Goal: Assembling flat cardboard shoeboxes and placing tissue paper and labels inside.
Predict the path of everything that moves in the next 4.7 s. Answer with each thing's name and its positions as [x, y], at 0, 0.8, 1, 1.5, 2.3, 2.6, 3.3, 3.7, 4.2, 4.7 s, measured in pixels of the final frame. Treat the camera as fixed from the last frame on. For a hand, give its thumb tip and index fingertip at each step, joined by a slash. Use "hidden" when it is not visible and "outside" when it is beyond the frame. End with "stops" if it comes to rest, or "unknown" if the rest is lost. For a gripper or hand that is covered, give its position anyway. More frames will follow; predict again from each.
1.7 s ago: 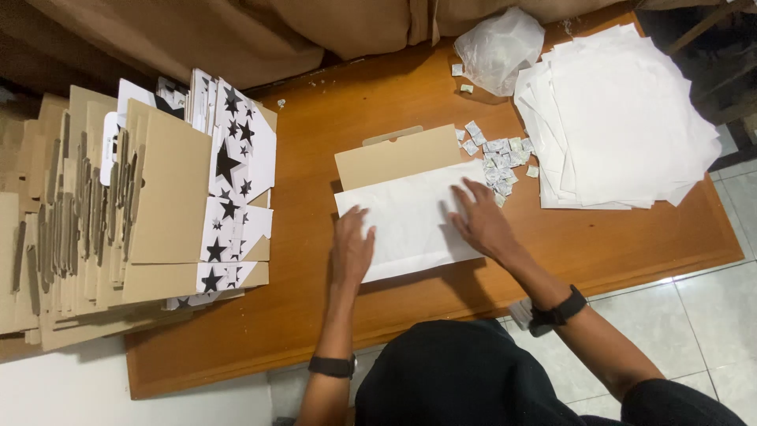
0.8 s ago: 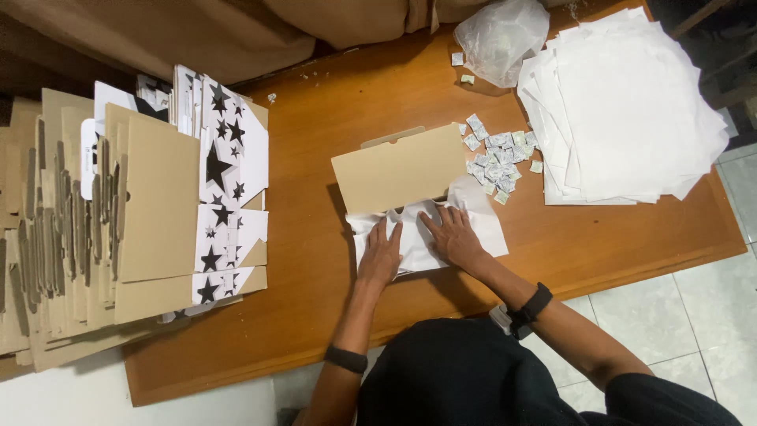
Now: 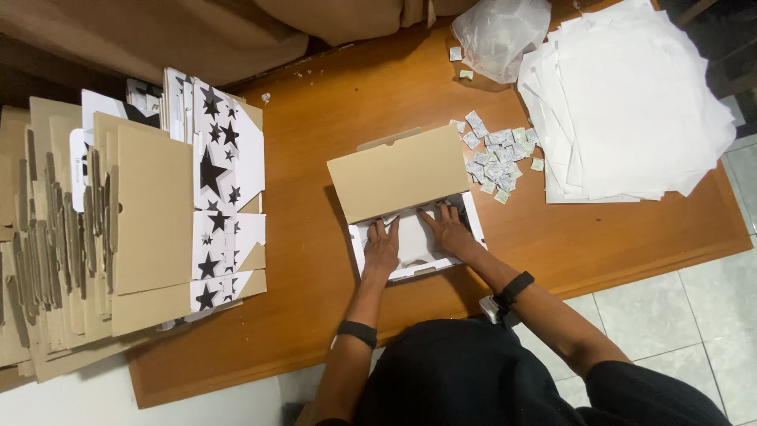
white tissue paper sheet: [414, 238] [417, 239] [417, 238] [419, 235] [391, 236] stops
small white packet: hidden hidden hidden hidden hidden hidden hidden [562, 147] [557, 159] [543, 188]
left hand: [390, 258]/[394, 218] [384, 258]/[399, 216] [384, 255]/[399, 215] [402, 255]/[397, 256] [421, 252]/[409, 225] [459, 254]/[449, 219] [549, 172]/[535, 153] [543, 168]/[536, 155] [557, 163]/[552, 158] [545, 184]/[542, 185]
right hand: [437, 245]/[421, 211] [439, 254]/[432, 211] [446, 235]/[432, 211] [434, 245]/[443, 240] [451, 264]/[462, 234] [493, 256]/[512, 225] [570, 171]/[576, 148] [576, 150]/[573, 142] [583, 152]/[584, 146] [561, 183]/[557, 176]

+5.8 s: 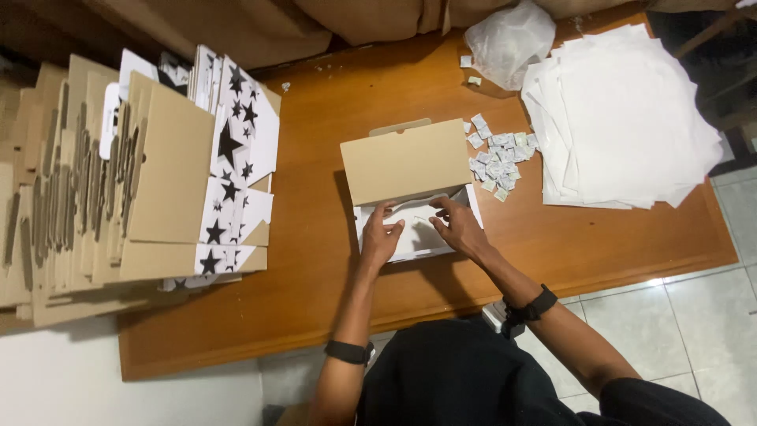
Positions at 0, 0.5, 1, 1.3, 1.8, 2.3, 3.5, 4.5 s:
star-patterned shoebox: [412, 193] [411, 190] [405, 192] [406, 191] [409, 194] [409, 205] [416, 211] [412, 212]
left hand: [402, 222]/[391, 202] [402, 250]/[406, 244] [396, 249]/[403, 249] [398, 250]/[405, 250] [348, 200]/[338, 185] [336, 192]/[343, 190] [406, 253]/[401, 227] [400, 253]/[406, 244]
right hand: [431, 219]/[433, 203] [436, 243]/[435, 238] [433, 244]/[432, 240] [433, 245]/[431, 240] [462, 184]/[472, 163] [466, 182]/[469, 158] [436, 246]/[436, 225] [435, 246]/[433, 240]

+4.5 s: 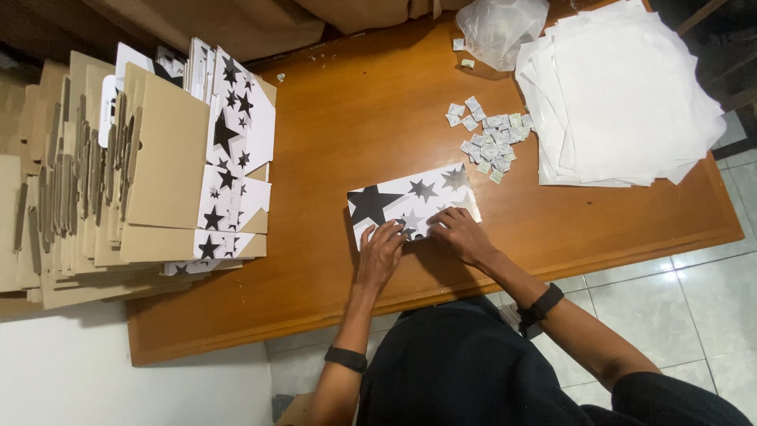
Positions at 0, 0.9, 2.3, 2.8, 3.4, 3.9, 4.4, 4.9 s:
star-patterned shoebox: [414, 206] [413, 206] [420, 211] [419, 211] [425, 238] outside outside outside
left hand: [400, 246]/[405, 237] [409, 244]/[409, 236] [436, 258]/[428, 260] [483, 252]/[449, 239] [457, 277]/[428, 277] outside outside outside
right hand: [434, 237]/[431, 232] [434, 246]/[418, 237] [470, 209]/[465, 188] [479, 178]/[471, 164] [476, 228]/[456, 204] [453, 421]/[410, 394] outside unknown

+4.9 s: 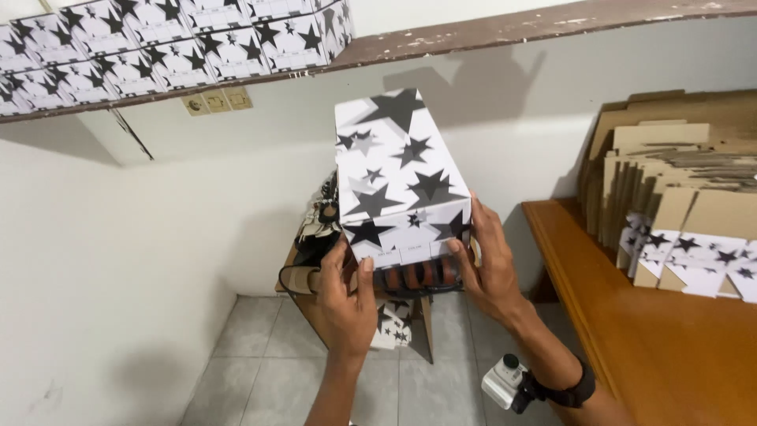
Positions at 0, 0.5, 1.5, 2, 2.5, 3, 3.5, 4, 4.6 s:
star-patterned shoebox: [401, 180] [372, 70] [311, 22] [302, 16] [307, 14] [304, 16] hidden hidden hidden
left hand: [366, 261]/[351, 240] [360, 149]/[320, 119] [287, 58]/[253, 21] [293, 78]/[272, 51] [302, 71]/[284, 47] [316, 153]/[315, 140] [428, 235]/[436, 220] [572, 305]/[574, 286] [638, 255]/[627, 240]
right hand: [450, 240]/[469, 193] [416, 121]/[435, 72] [324, 34]/outside [305, 67]/[308, 41] [309, 68]/[321, 40] [359, 129]/[370, 108] [482, 238]/[508, 232] [611, 334]/[640, 331] [678, 283]/[700, 278]

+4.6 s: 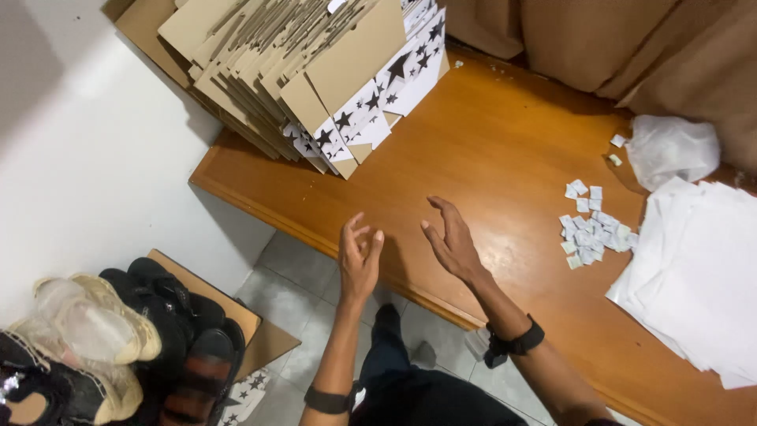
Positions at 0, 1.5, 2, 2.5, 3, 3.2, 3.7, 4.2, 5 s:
fold-up star-patterned shoebox blank: [371, 85] [415, 45] [523, 88] [562, 120] [564, 135] [556, 130] [574, 178] [523, 187] [531, 206]
left hand: [380, 232]/[361, 214] [372, 148]/[365, 125] [459, 166]/[458, 161] [548, 169]/[548, 159] [544, 161]/[548, 155] [537, 150]/[538, 150] [494, 176]/[490, 180] [473, 190]/[465, 163] [491, 208]/[493, 182]
right hand: [424, 223]/[432, 198] [434, 69]/[441, 54] [558, 61]/[567, 39] [561, 210]/[597, 163] [585, 221]/[602, 178] [626, 196]/[623, 191] [682, 192]/[670, 197] [584, 196]/[581, 199] [529, 203]/[559, 179]

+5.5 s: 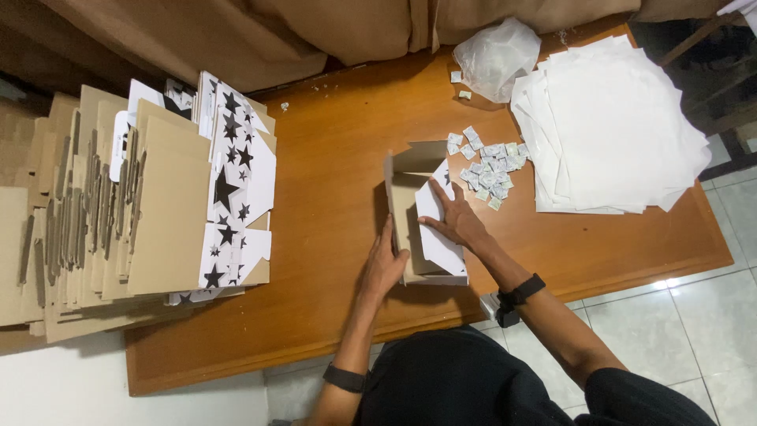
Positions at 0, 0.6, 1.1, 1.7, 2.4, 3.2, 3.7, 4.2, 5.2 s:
left hand: [406, 251]/[388, 214] [432, 251]/[399, 214] [421, 238]/[399, 204] [428, 243]/[408, 205] [433, 246]/[412, 209] [422, 248]/[412, 219] [418, 251]/[420, 231] [413, 246]/[417, 235] [419, 247]/[422, 237]
right hand: [420, 220]/[433, 177] [417, 218]/[425, 180] [420, 251]/[421, 193] [438, 238]/[437, 214] [443, 288]/[437, 215] [441, 254]/[433, 219] [442, 262]/[435, 242] [439, 250]/[445, 242] [440, 246]/[452, 240]

